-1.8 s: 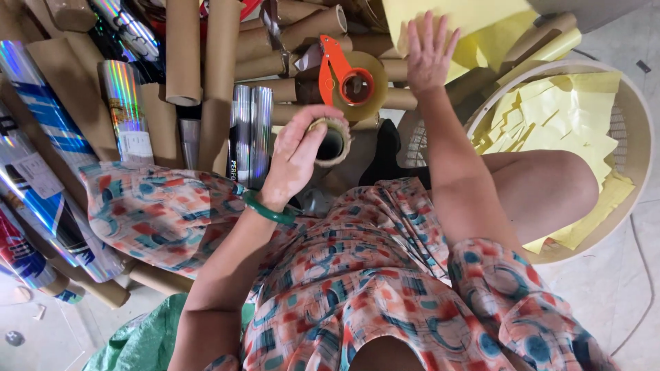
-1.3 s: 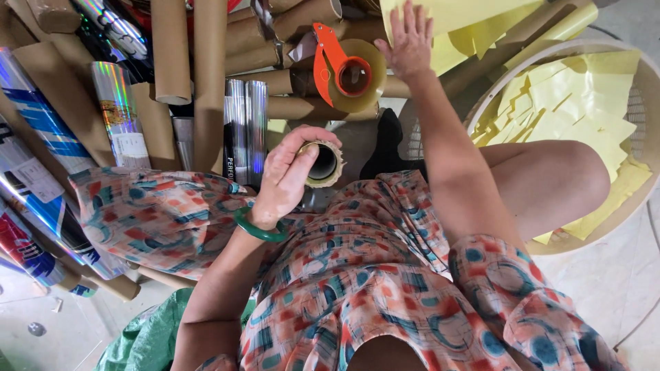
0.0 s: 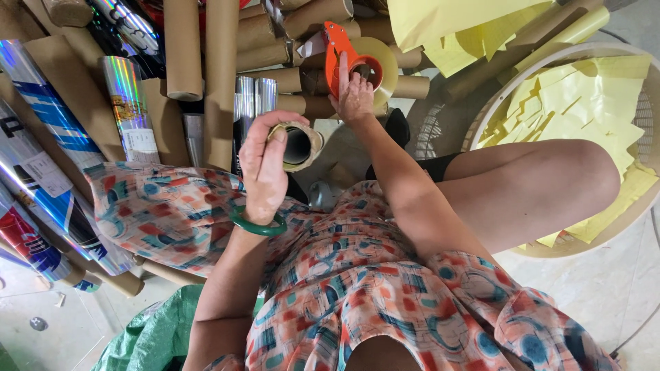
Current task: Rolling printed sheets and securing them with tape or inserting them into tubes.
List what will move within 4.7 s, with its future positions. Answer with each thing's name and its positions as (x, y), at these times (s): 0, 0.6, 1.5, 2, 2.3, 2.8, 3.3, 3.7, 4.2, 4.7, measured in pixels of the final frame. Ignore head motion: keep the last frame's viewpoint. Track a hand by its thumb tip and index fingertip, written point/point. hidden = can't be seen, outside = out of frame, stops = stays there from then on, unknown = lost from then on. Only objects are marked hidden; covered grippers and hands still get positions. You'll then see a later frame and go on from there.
orange tape dispenser: (353, 66) (314, 67) (292, 66) outside outside outside (402, 5) (368, 66) (331, 126) (331, 115)
brown cardboard tube: (294, 146) (305, 130) (314, 131) stops
round cardboard cap: hidden hidden hidden hidden hidden hidden outside (283, 102) (273, 95) (261, 87)
left hand: (280, 131)/(293, 118) (286, 119)/(302, 105) (255, 24)/(272, 15) outside outside outside (288, 10)/outside (274, 128)/(265, 70) (257, 77)/(254, 53) (216, 49)/(224, 51)
right hand: (331, 99)/(348, 52) (365, 72)/(375, 19) (418, 118)/(401, 29) (448, 74)/(441, 2) (441, 72)/(442, 5) (443, 73)/(448, 11) (468, 88)/(474, 20) (449, 123)/(445, 52) (429, 169)/(399, 93) (431, 147)/(395, 82)

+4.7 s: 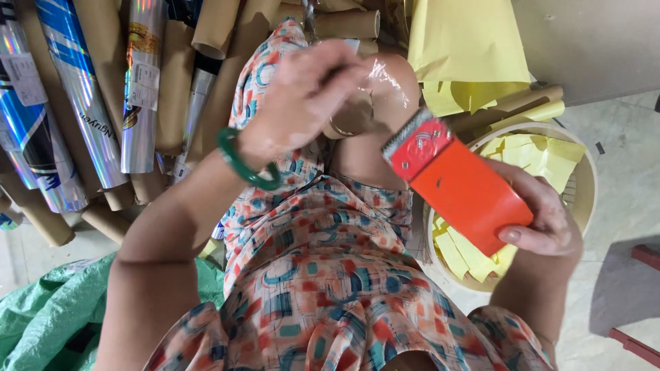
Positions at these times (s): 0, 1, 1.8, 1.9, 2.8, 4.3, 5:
orange tape dispenser: (461, 188) (488, 202) (453, 178) (444, 174) (464, 179) (470, 188) (481, 199)
brown cardboard tube: (343, 118) (343, 118) (343, 118) (359, 122) (362, 129) (344, 126) (347, 126)
round cardboard cap: (354, 112) (365, 120) (365, 120) (365, 120) (366, 126) (349, 124) (356, 123)
left hand: (360, 75)/(358, 77) (299, 79)/(291, 84) (322, 99)/(320, 101) (328, 108)/(329, 106) (361, 151)/(386, 94) (340, 158)/(361, 101) (314, 86)/(316, 91)
right hand: (506, 233)/(486, 163) (523, 224)/(502, 169) (465, 199)/(457, 150) (455, 193)/(444, 141) (482, 200)/(467, 144) (507, 225)/(493, 159) (528, 234)/(504, 161)

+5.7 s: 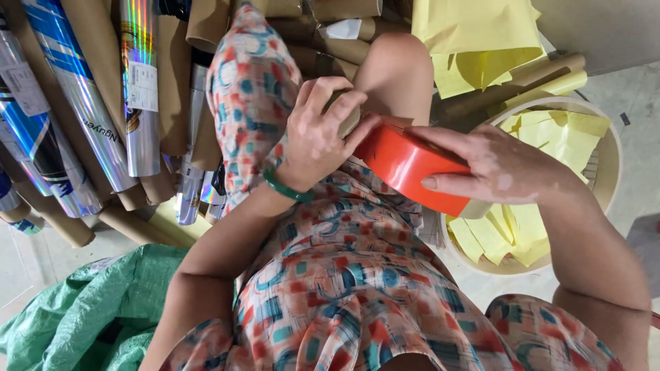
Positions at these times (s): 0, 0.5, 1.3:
orange tape dispenser: (415, 167) (449, 107) (440, 91)
brown cardboard tube: (340, 115) (334, 63) (343, 25)
round cardboard cap: (342, 111) (334, 56) outside
left hand: (374, 125)/(361, 90) (348, 54)/(334, 29) (381, 2)/outside
right hand: (422, 187)/(409, 129) (433, 162)/(433, 79) (443, 107)/(450, 62)

